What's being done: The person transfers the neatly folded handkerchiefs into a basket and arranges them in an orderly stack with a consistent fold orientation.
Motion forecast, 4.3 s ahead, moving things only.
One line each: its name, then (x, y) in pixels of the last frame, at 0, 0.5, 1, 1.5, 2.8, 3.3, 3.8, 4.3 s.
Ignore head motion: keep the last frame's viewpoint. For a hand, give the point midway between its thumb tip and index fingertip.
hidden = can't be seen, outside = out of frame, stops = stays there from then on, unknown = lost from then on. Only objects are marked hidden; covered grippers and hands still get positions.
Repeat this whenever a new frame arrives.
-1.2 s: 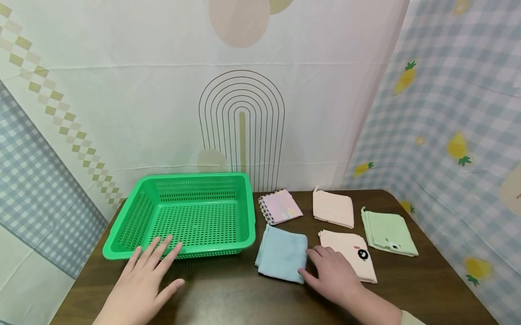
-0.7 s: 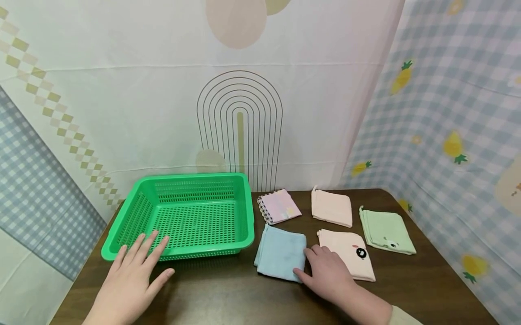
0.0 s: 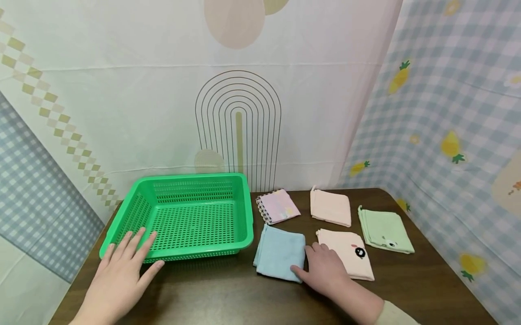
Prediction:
right hand: (301, 260) (300, 257) (301, 258) (301, 257) (298, 259) (296, 255) (295, 244) (291, 246)

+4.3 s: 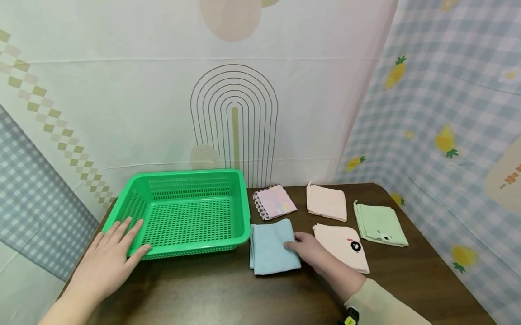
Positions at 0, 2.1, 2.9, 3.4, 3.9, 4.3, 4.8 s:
light blue folded handkerchief: (274, 247) (279, 239) (282, 232) (283, 226) (283, 222) (283, 218) (281, 212)
right hand: (288, 241) (291, 224) (294, 217) (296, 212) (296, 208) (296, 204) (296, 198)

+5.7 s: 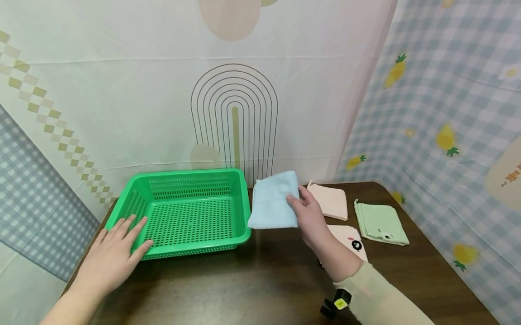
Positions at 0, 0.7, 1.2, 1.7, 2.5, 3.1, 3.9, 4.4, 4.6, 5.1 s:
light blue folded handkerchief: (274, 202) (265, 197) (254, 193) (245, 193) (229, 195) (217, 196) (200, 196) (192, 198) (188, 200) (182, 201)
right hand: (290, 189) (282, 183) (271, 180) (262, 179) (246, 180) (233, 180) (216, 180) (206, 182) (203, 183) (197, 184)

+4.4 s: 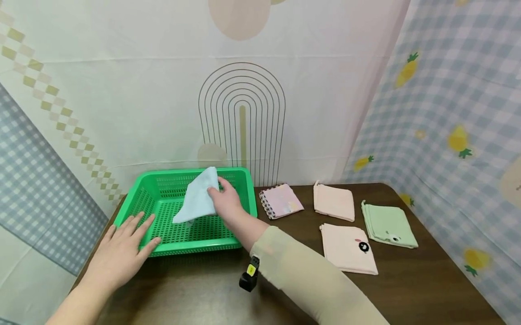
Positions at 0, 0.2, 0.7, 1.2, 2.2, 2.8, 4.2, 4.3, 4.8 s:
light blue folded handkerchief: (199, 197) (195, 198) (189, 199) (185, 201) (191, 206) (199, 210) (204, 219) stops
right hand: (213, 181) (210, 181) (204, 182) (199, 184) (203, 189) (213, 192) (221, 201) (222, 201) (224, 196)

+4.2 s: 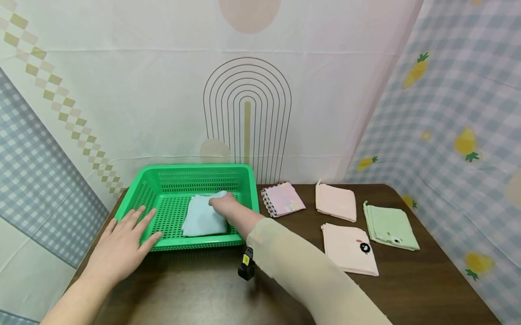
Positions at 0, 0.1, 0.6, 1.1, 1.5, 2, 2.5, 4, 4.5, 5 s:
right hand: (223, 198) (223, 197) (226, 193) (221, 192) (215, 197) (209, 203) (213, 209) unknown

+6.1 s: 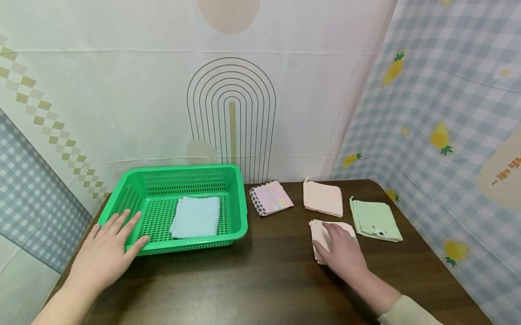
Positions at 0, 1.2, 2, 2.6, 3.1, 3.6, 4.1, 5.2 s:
pink folded handkerchief with black cartoon eye: (336, 243) (336, 243) (336, 243) (336, 243) (336, 243) (335, 241) (333, 238) (328, 233)
right hand: (320, 231) (350, 235) (350, 241) (350, 236) (348, 237) (345, 234) (344, 229) (338, 220)

